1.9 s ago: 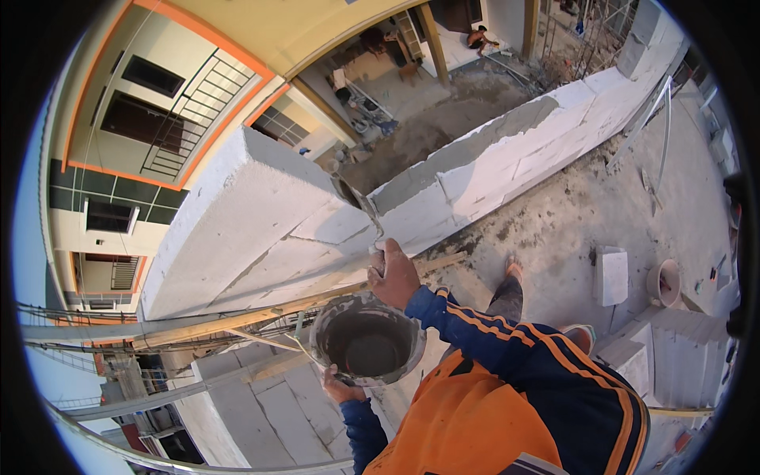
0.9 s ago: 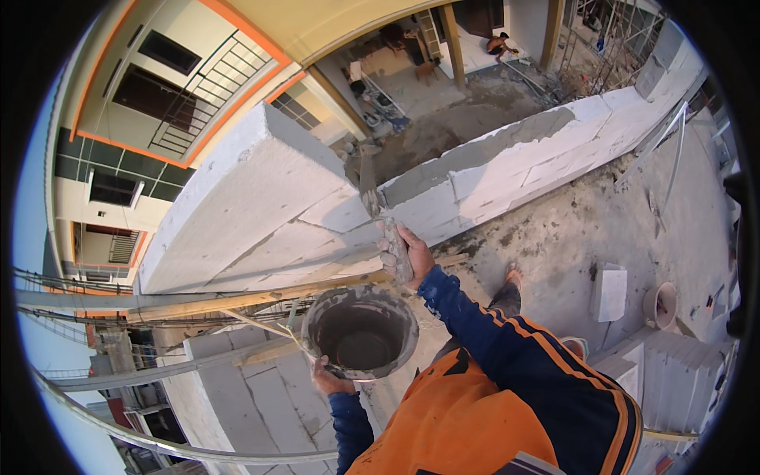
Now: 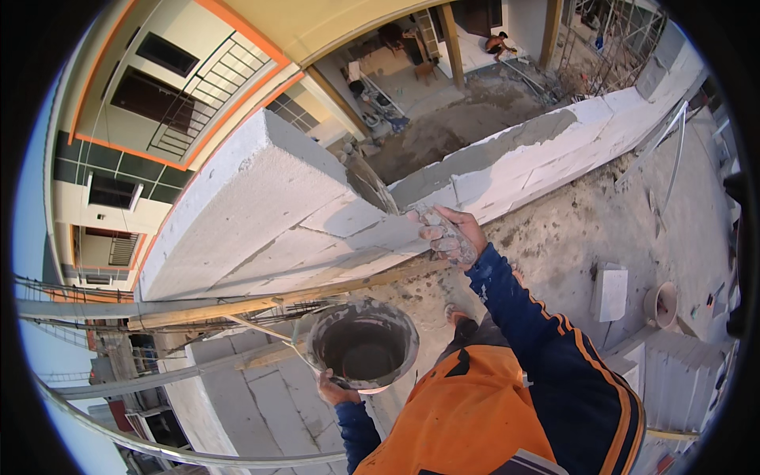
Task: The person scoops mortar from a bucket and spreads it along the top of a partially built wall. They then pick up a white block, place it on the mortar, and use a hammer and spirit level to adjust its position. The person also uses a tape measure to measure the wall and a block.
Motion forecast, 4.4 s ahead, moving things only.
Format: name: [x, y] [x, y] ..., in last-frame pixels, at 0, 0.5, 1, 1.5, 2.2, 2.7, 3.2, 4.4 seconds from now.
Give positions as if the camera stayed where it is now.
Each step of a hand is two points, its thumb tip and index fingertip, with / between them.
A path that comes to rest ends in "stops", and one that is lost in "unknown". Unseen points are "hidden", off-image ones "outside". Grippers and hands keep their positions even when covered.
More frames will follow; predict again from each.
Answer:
mortar bucket: [360, 344] [357, 346] [349, 340] [356, 336] [358, 332] [369, 336] [370, 329] [356, 354]
mortar-covered trowel: [394, 208] [397, 209] [428, 251] [389, 343] [394, 323] [385, 331] [406, 293] [381, 245]
left hand: [328, 372]/[328, 369] [326, 376]/[326, 372] [331, 363]/[318, 347] [348, 345]/[338, 346] [348, 342]/[340, 350] [353, 352]/[343, 355] [321, 353]/[317, 345] [321, 375]/[323, 368]
right hand: [438, 207]/[409, 217] [429, 200]/[406, 211] [463, 272]/[445, 272] [409, 351]/[397, 342] [417, 337]/[403, 323] [409, 342]/[403, 339] [447, 317]/[430, 309] [380, 304]/[389, 278]

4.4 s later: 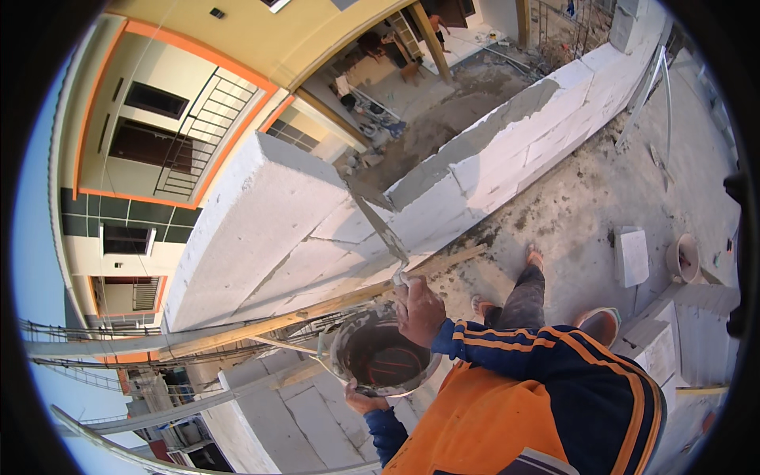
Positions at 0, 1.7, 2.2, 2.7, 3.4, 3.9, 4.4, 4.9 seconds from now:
mortar bucket: [382, 353] [523, 266] [612, 225] [630, 214] [656, 208] stops
mortar-covered trowel: [392, 243] [545, 276] [634, 246] [646, 236] [658, 223] stops
yellow spirit level: hidden [707, 390] [707, 390] [707, 390] [707, 390] [707, 390] [721, 375] [690, 405]
left hand: [353, 382]/[355, 374] [478, 278]/[473, 278] [585, 237]/[588, 216] [630, 200]/[622, 204] [632, 217]/[620, 215] [719, 262]/[719, 254] unknown
right hand: [399, 300]/[403, 274] [579, 303]/[577, 303] [629, 349]/[628, 349] [610, 360]/[604, 364] [619, 339]/[609, 344] [711, 359]/[706, 357] unknown

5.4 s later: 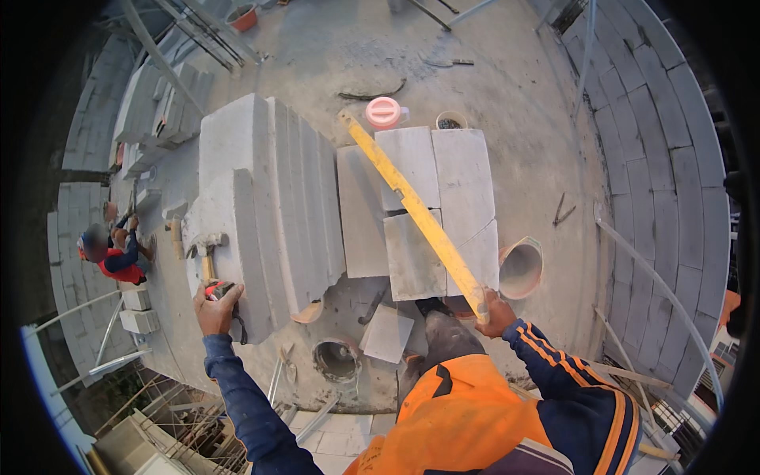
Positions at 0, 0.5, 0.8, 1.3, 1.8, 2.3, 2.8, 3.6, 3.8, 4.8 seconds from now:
yellow spirit level: [416, 209] [409, 190] stops
claw hammer: [209, 261] [261, 284] [409, 287] [474, 203] [444, 203] [454, 226] [464, 250] stops
red and black tape measure: [218, 291] [275, 325] [403, 316] [428, 264] [422, 266] stops
shorter white block with broken end: [226, 243] [226, 243] [226, 243] [226, 243] [226, 243] [236, 267] [370, 316] [379, 341] [389, 339] [375, 362]
full-length white block: [241, 154] [241, 154] [241, 154] [241, 154] [241, 154] [241, 154] [241, 154] [241, 154] [241, 154] [265, 209]
left hand: [237, 289]/[220, 286] [303, 327]/[273, 314] [424, 320]/[407, 307] [421, 246]/[419, 260] [329, 334]/[328, 335] [230, 333]/[231, 316] [374, 379]/[369, 367] [390, 374]/[390, 370] [400, 368]/[398, 366] [265, 305]/[266, 302]
right hand: [478, 322]/[485, 286] [420, 299]/[422, 288] [403, 274]/[396, 272] [473, 211]/[478, 197] [423, 199]/[429, 189] [239, 182]/[259, 155] [409, 239]/[420, 218] [384, 302]/[385, 295] [400, 298]/[399, 292] [263, 106]/[290, 76]

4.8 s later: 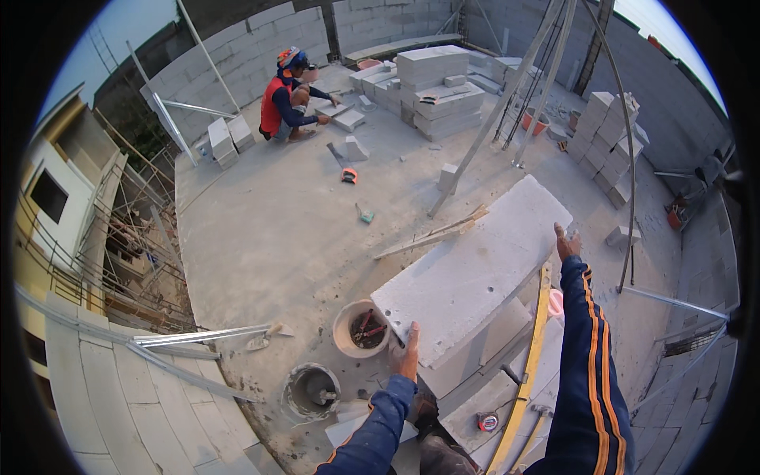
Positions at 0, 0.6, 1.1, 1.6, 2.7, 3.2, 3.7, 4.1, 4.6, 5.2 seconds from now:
full-length white block: [473, 271] [476, 317] [490, 325] [525, 335] outside hidden hidden hidden hidden hidden
left hand: [415, 329]/[399, 321] [396, 379]/[396, 377] [415, 407]/[421, 405] [408, 419]/[431, 408] outside outside outside unknown
right hand: [555, 225]/[576, 229] [567, 248]/[586, 245] [533, 296]/[547, 298] [555, 375]/[605, 346] unknown

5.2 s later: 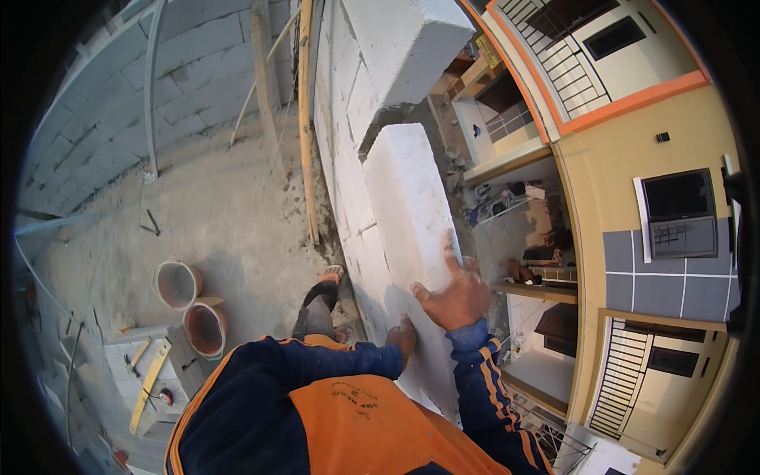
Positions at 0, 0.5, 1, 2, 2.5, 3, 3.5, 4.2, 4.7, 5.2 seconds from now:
full-length white block: [416, 237] [411, 228] [405, 226] [413, 282] [411, 266] [406, 270] [395, 274] [400, 271] [415, 278] [434, 304]
left hand: [403, 313]/[405, 333] [402, 312]/[405, 333] [396, 308]/[394, 327] [392, 102]/[376, 102] [381, 104]/[368, 102] [384, 113]/[377, 110] [377, 109]/[372, 108] [382, 112]/[376, 111] [427, 171]/[407, 120] [416, 297]/[458, 298]
right hand: [424, 289]/[450, 233] [417, 282]/[447, 228] [414, 271]/[449, 219] [412, 388]/[448, 371] [407, 372]/[429, 360] [403, 371]/[416, 361] [405, 369]/[421, 361] [409, 366]/[423, 359] [405, 368]/[417, 364] [477, 406]/[475, 400]

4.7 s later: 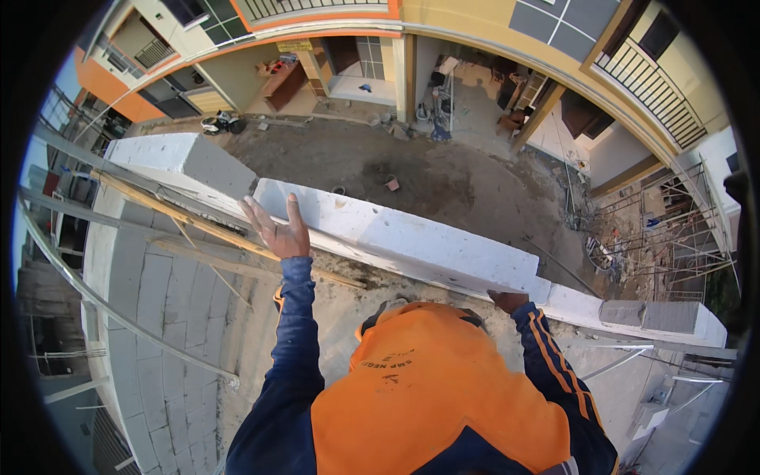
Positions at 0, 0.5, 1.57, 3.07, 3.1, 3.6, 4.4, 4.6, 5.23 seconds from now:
yellow spirit level: hidden hidden outside [499, 472] [515, 469] [560, 345] [537, 273] [540, 280] [538, 300]
full-length white block: [398, 241] [421, 241] [453, 172] [453, 172] [453, 172] [453, 172] [383, 231] stops
left hand: [303, 196]/[262, 192] [399, 255]/[415, 224] [409, 316]/[415, 303] [462, 473]/[481, 470] [474, 469]/[494, 463] [504, 406]/[554, 383] [467, 276]/[509, 243] [468, 275]/[509, 243] [473, 278]/[507, 240]
right hand: [486, 291]/[493, 277] [559, 254]/[552, 253] [368, 451]/[355, 450] outside/[454, 474] outside/[455, 463] [466, 335]/[475, 336] [460, 291]/[468, 287] [458, 288]/[467, 284] [458, 289]/[463, 290]

